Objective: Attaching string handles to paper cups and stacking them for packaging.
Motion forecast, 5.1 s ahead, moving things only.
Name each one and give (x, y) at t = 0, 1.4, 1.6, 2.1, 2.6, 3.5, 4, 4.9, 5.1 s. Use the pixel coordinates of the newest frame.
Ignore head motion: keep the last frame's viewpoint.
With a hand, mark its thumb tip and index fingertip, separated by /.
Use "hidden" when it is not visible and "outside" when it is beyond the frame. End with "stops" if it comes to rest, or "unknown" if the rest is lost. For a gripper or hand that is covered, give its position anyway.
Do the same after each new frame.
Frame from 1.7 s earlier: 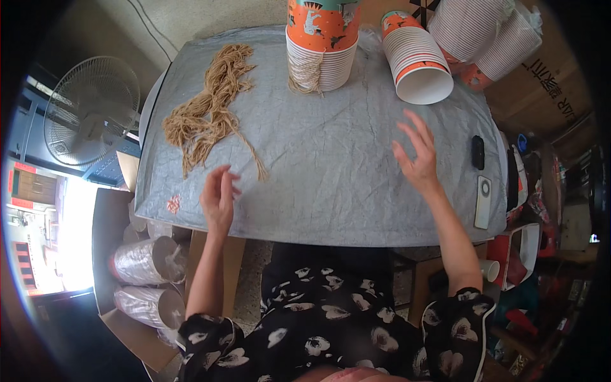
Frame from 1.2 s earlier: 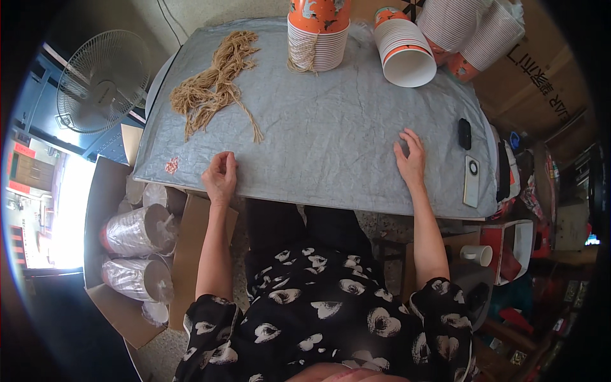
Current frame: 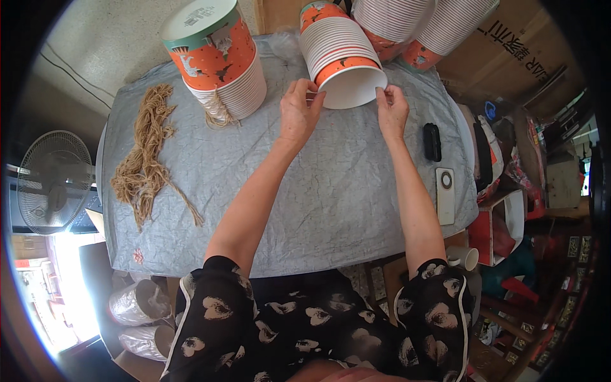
orange printed paper cup: (350, 83) (262, 208) (258, 210) (259, 211) (262, 207) (306, 174) (325, 168) (280, 178) (280, 178)
left hand: (322, 94)/(315, 88) (227, 210)/(240, 199) (227, 211)/(239, 201) (230, 211)/(241, 206) (231, 206)/(235, 205) (261, 239)/(260, 231) (266, 236)/(263, 233) (143, 238)/(139, 234) (192, 222)/(190, 219)
right hand: (378, 89)/(381, 88) (266, 221)/(293, 161) (258, 225)/(279, 160) (260, 224)/(274, 164) (261, 224)/(272, 165) (319, 183)/(330, 167) (348, 198)/(363, 195) (300, 228)/(310, 216) (296, 241)/(295, 240)

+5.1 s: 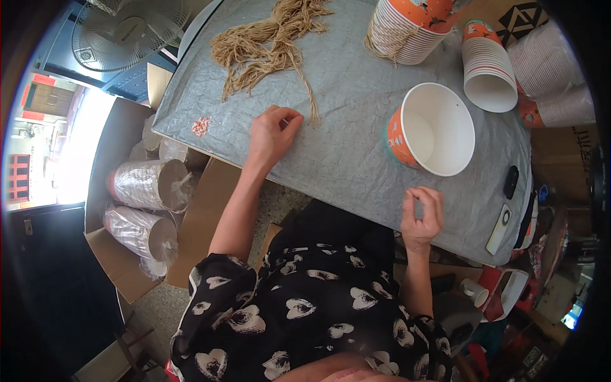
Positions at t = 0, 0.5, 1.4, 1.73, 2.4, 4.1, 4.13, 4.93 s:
strand of jute twine: hidden (302, 101) (304, 106) (309, 137) (331, 136) (340, 121) (339, 121) (397, 162)
left hand: (299, 120)/(297, 116) (301, 128)/(299, 129) (303, 112)/(296, 111) (313, 145)/(308, 147) (343, 169)/(333, 168) (285, 117)/(283, 102) (294, 111)/(291, 94) (333, 106)/(335, 92)
right hand: (408, 192)/(413, 190) (388, 198)/(392, 196) (359, 184)/(358, 180) (360, 184)/(359, 179) (342, 157)/(341, 156) (359, 144)/(355, 146) (358, 145)/(354, 147) (430, 210)/(429, 212)

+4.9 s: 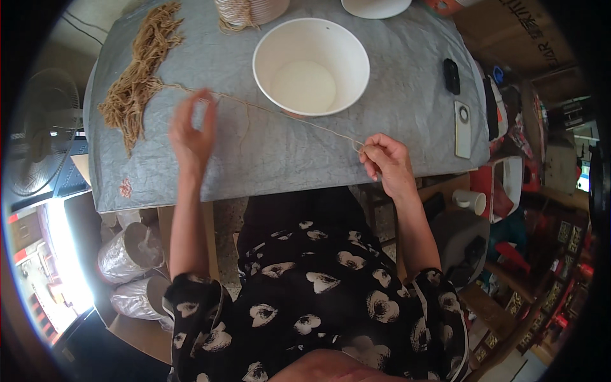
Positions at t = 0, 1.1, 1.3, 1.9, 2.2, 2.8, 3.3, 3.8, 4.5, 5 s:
orange printed paper cup: (310, 70) (310, 70) (310, 70) (310, 70) (297, 85) (312, 102) (315, 94) (286, 79) (282, 69) (288, 69)
strand of jute twine: (301, 119) (287, 125) (289, 126) (377, 110) (335, 123) (317, 149) (313, 145) (316, 124) (326, 117) (355, 115)
left hand: (209, 106)/(204, 93) (321, 157)/(321, 152) (318, 158)/(320, 153) (277, 114)/(279, 92) (283, 145)/(288, 136) (286, 171)/(299, 159) (290, 160)/(304, 148) (291, 132)/(304, 120) (275, 116)/(289, 106) (351, 107)/(350, 127)
right hand: (366, 148)/(365, 151) (335, 155)/(325, 143) (332, 165)/(327, 162) (455, 97)/(451, 91) (349, 112)/(346, 115) (324, 144)/(328, 149) (325, 144)/(326, 147) (328, 133)/(327, 122) (350, 134)/(348, 134) (366, 122)/(367, 123)

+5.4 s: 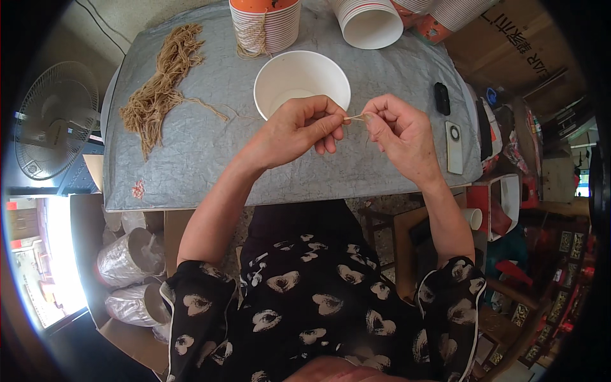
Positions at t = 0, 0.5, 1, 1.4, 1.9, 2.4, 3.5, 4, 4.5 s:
strand of jute twine: (354, 117) (342, 126) (336, 124) (336, 129) (333, 130) (333, 115) (334, 126) (337, 134) (335, 135)
left hand: (341, 118)/(344, 126) (328, 130)/(328, 125) (327, 133)/(328, 125) (325, 133)/(326, 123) (323, 135)/(325, 128) (317, 116)/(318, 111) (329, 130)/(329, 125) (329, 130)/(329, 128) (329, 134)/(326, 131)
right hand: (366, 117)/(363, 117) (352, 114)/(345, 114) (340, 117)/(336, 119) (338, 120)/(334, 125) (334, 123)/(334, 129) (352, 119)/(350, 110) (341, 124)/(336, 125) (338, 125)/(333, 125) (338, 132)/(336, 132)

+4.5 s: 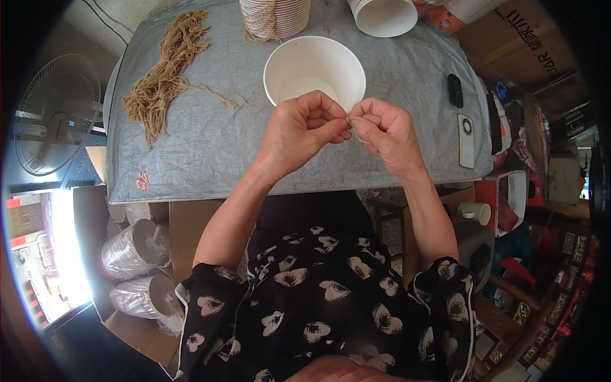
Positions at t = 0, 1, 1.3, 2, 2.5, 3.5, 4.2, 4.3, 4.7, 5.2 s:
strand of jute twine: (351, 124) (352, 114) (359, 112) (378, 139) (382, 115) (348, 122) (369, 113) (373, 114) (392, 111) (392, 112)
left hand: (345, 122)/(342, 120) (344, 116)/(343, 108) (346, 116)/(344, 108) (350, 137)/(353, 129) (326, 117)/(328, 106) (366, 61)/(363, 59) (138, 175)/(137, 175) (137, 176)/(135, 177) (149, 197)/(147, 196) (163, 199)/(161, 195)
right hand: (354, 121)/(352, 121) (363, 108)/(355, 109) (372, 102)/(365, 104) (399, 151)/(400, 151) (430, 134)/(432, 132) (391, 134)/(392, 130) (399, 131)/(398, 128) (401, 131)/(400, 129) (407, 128)/(405, 127) (407, 127)/(405, 125)

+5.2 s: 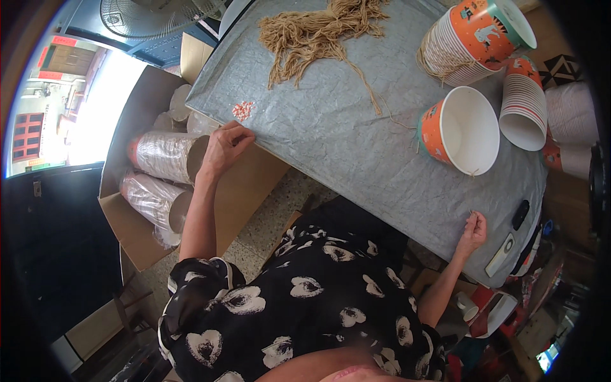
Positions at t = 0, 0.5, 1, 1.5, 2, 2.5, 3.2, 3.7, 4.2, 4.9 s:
orange printed paper cup: (460, 131) (460, 131) (460, 131) (460, 131) (460, 131) (460, 131) (460, 131) (463, 161) (449, 168) (443, 174)
strand of jute twine: (472, 194) (472, 192) (464, 198) (456, 216) (448, 188) (439, 210) (464, 212) (513, 199) (446, 188) (418, 197)
left hand: (249, 138)/(250, 133) (406, 196)/(415, 187) (452, 230)/(459, 216) (441, 217)/(441, 216) (431, 202)/(428, 198) (435, 209)/(434, 204) (428, 163)/(441, 152) (425, 196)/(457, 175) (398, 181)/(419, 181) (388, 191)/(407, 190)
right hand: (474, 214)/(473, 211) (485, 212)/(485, 200) (473, 219)/(471, 202) (474, 218)/(478, 200) (458, 212)/(467, 200) (440, 215)/(438, 209) (479, 222)/(477, 219) (517, 207)/(514, 202) (449, 189)/(450, 192) (427, 198)/(429, 202)

